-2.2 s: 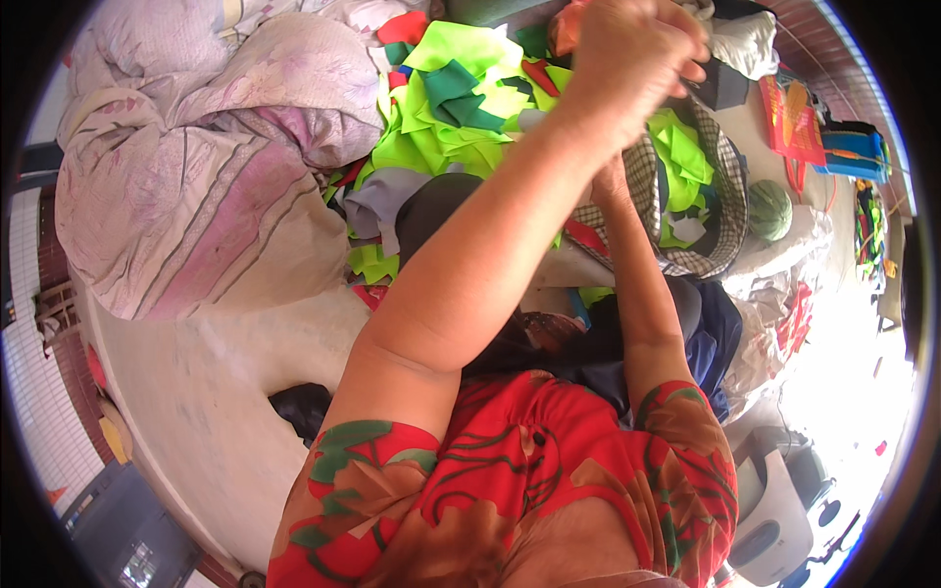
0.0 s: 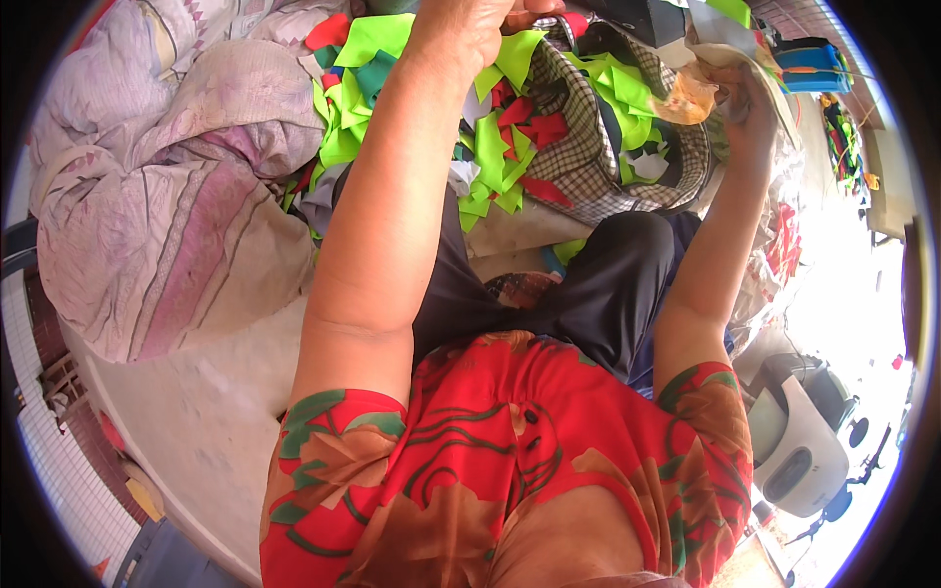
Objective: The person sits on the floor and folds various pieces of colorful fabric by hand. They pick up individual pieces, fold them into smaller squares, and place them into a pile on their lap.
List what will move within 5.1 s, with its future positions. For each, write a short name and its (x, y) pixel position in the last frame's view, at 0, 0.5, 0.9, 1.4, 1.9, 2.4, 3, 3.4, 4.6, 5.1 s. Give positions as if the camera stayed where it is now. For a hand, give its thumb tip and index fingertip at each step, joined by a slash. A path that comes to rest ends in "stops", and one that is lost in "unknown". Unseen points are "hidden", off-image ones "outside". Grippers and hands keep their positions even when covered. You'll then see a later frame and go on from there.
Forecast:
beige and peach fabric scraps: (698, 85) (641, 103) (641, 103) (641, 103) hidden hidden hidden hidden hidden hidden
neon green and gray fabric bunch: (516, 56) (516, 56) (516, 56) (492, 82) (495, 20) (479, 52) (640, 55) (643, 85) (652, 78) (642, 78)
red fabric bunch: (529, 125) (529, 125) (529, 125) (516, 131) (494, 89) (397, 88) (407, 90) stops
left hand: outside (595, 6)/(602, 2) (673, 185)/(662, 180) (668, 175)/(656, 165) (678, 110)/(666, 107) (661, 83)/(658, 89) (647, 71)/(627, 2) (630, 51)/(634, 64) (624, 23)/(635, 34) (630, 24)/(643, 31)
right hand: (745, 71)/(733, 63) (570, 104)/(580, 92) (479, 125)/(484, 74) (505, 95)/(506, 82) (549, 27)/(527, 18) (521, 41)/(506, 33) (679, 42)/(650, 24) (710, 64)/(682, 52) (736, 101)/(717, 80) (658, 86)/(660, 73)

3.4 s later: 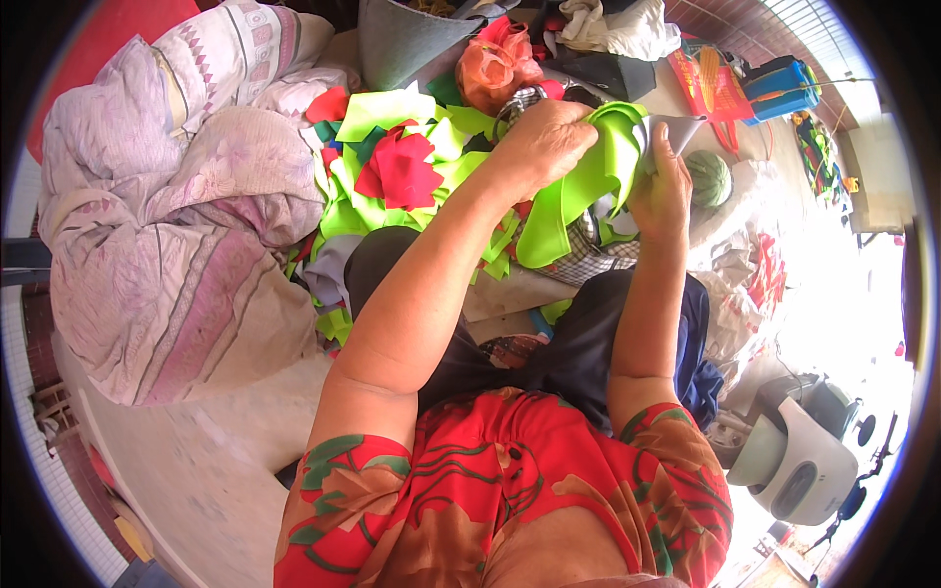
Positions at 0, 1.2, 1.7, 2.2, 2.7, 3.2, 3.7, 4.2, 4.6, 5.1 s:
neon green and gray fabric bunch: (606, 159) (614, 150) (604, 153) (599, 159) (632, 164) (607, 198) (640, 178) (540, 132) stops
left hand: (591, 131)/(597, 140) (585, 105)/(596, 113) (591, 105)/(604, 107) (605, 119)/(615, 118) (572, 113)/(584, 102) (599, 173)/(607, 163) (618, 163)/(618, 163) (589, 109)/(585, 106) (625, 153)/(622, 160) (619, 144)/(616, 154)
right hand: (666, 127)/(642, 119) (695, 155)/(677, 137) (619, 157)/(622, 143) (581, 177)/(595, 157) (691, 182)/(667, 164) (633, 176)/(620, 159) (644, 163)/(658, 140) (624, 171)/(640, 151) (448, 178)/(451, 142) (422, 187)/(415, 173)

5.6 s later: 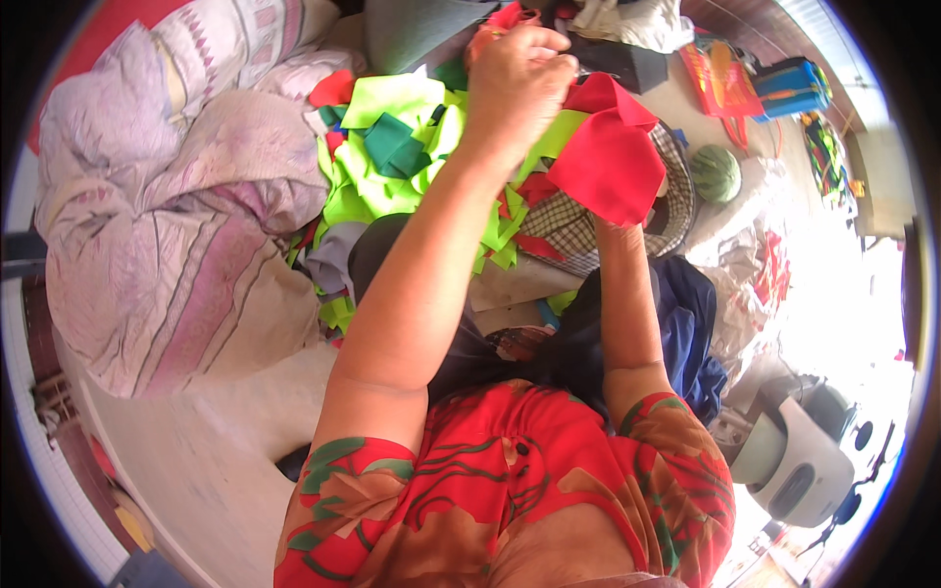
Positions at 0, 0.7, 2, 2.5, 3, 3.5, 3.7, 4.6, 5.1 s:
red fabric bunch: (607, 154) (612, 153) (570, 138) (611, 144) (612, 139) (622, 166) (602, 166) (737, 129) (624, 148)
left hand: (575, 62)/(566, 50) (593, 79)/(583, 75) (522, 14)/(535, 18) (593, 53)/(604, 67) (542, 25)/(554, 32) (559, 33)/(570, 39) (604, 69)/(608, 73) (571, 44)/(582, 56) (528, 14)/(538, 25)
right hand: (584, 143)/(585, 115) (678, 164)/(623, 118) (592, 158)/(575, 135) (679, 168)/(632, 129) (681, 169)/(649, 134) (683, 186)/(656, 137) (637, 178)/(639, 121) (775, 127)/(775, 113) (581, 169)/(592, 153)

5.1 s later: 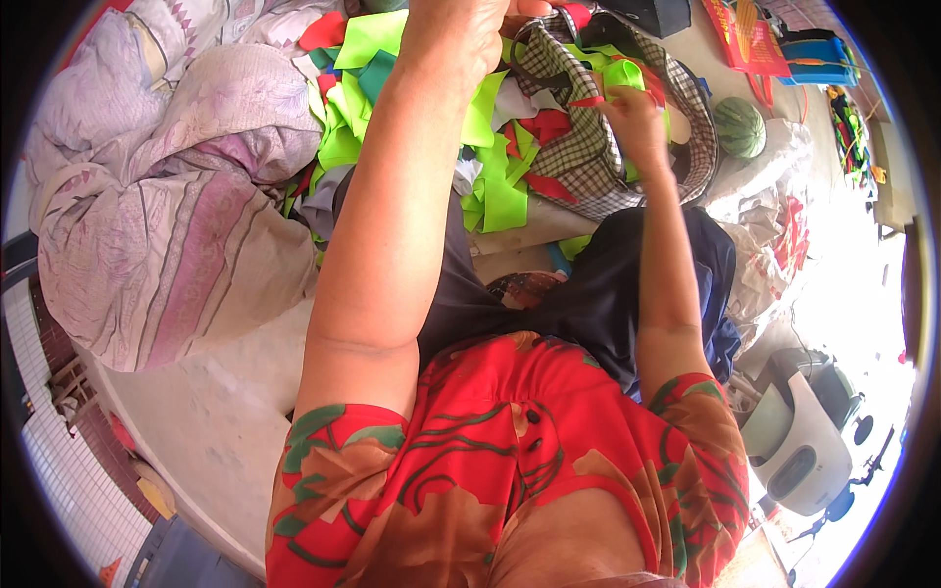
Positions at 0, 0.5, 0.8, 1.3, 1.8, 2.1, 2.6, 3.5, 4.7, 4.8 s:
neon green and dark green fabric bunch: (373, 81) (373, 81) (373, 81) (376, 77) (373, 105) (380, 100) (382, 116) (626, 53) (697, 128) (693, 127)
left hand: outside (690, 117)/(683, 122) (682, 116)/(673, 124) (673, 78)/(665, 86) (668, 77)/(657, 84) (671, 93)/(655, 90) (670, 82)/(656, 82) outside (659, 41)/(643, 34) (669, 58)/(649, 47)
right hand: (599, 107)/(611, 91) (458, 150)/(458, 109) (461, 123)/(460, 114) (401, 99)/(401, 88) (401, 153)/(380, 129) (417, 120)/(403, 67) (436, 137)/(417, 124) (628, 79)/(634, 38) (677, 92)/(651, 57) (674, 91)/(649, 56)

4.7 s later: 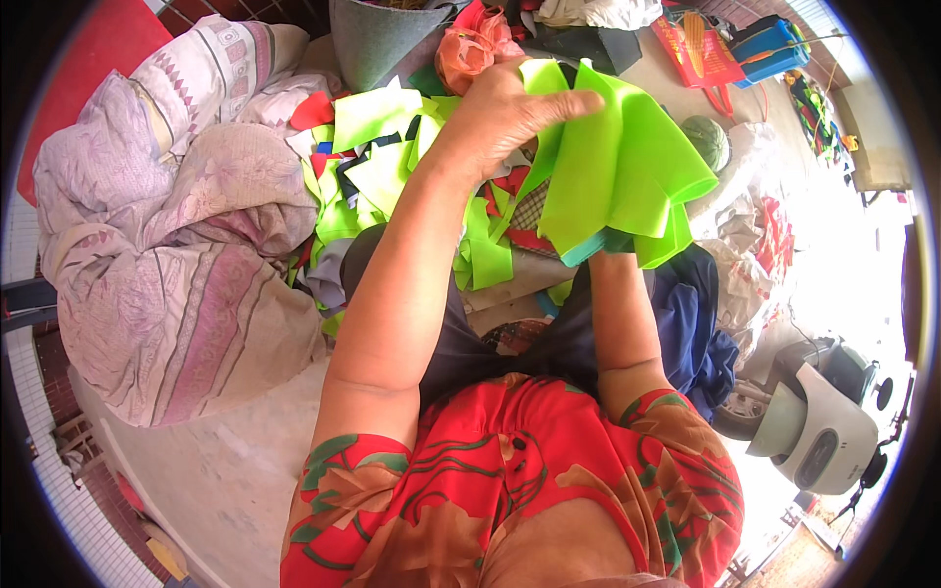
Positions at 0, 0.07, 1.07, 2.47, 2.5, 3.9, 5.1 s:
neon green and dark green fabric bunch: (615, 165) (612, 165) (567, 127) (613, 155) (612, 155) (604, 136) (600, 123)
neon green fabric pieces: (382, 173) (382, 173) (382, 173) (382, 173) (382, 173) (382, 173) (344, 187)
left hand: (584, 94)/(573, 89) (595, 107)/(581, 100) (553, 48)/(561, 56) (540, 64)/(560, 61) (542, 66)/(560, 63) (569, 90)/(561, 91) (613, 158)/(601, 146)
right hand: (616, 132)/(591, 105) (613, 131)/(589, 104) (598, 139)/(602, 114) (669, 164)/(652, 122) (661, 161)/(649, 121) (616, 121)/(625, 105) (405, 155)/(404, 145)

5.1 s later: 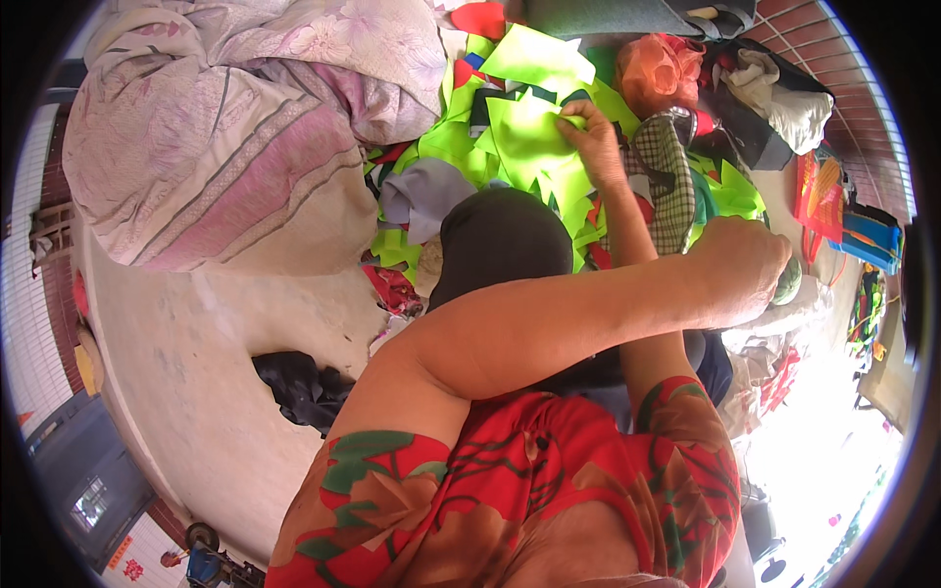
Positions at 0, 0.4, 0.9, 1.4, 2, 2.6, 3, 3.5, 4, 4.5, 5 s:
neon green fabric pieces: (529, 135) (516, 146) (574, 176) (715, 320) (714, 331) (710, 337) (713, 324) (795, 369) (794, 361) (798, 376) (800, 367)
left hand: (760, 288)/(758, 270) (761, 283)/(759, 260) (738, 293)/(735, 286) (728, 272)/(724, 254) (694, 279)/(699, 257) (690, 280)/(693, 260) (704, 255)/(707, 232) (794, 274)/(774, 236) (779, 247)/(776, 208) (776, 276)/(772, 257) (770, 225)/(763, 210)
right hand: (558, 123)/(563, 113) (534, 145)/(535, 120) (575, 182)/(583, 163) (725, 298)/(731, 274) (728, 315)/(720, 293) (726, 321)/(722, 302) (721, 306)/(719, 285) (783, 288)/(785, 260) (776, 270)/(771, 245) (775, 292)/(784, 264) (801, 338)/(813, 327)

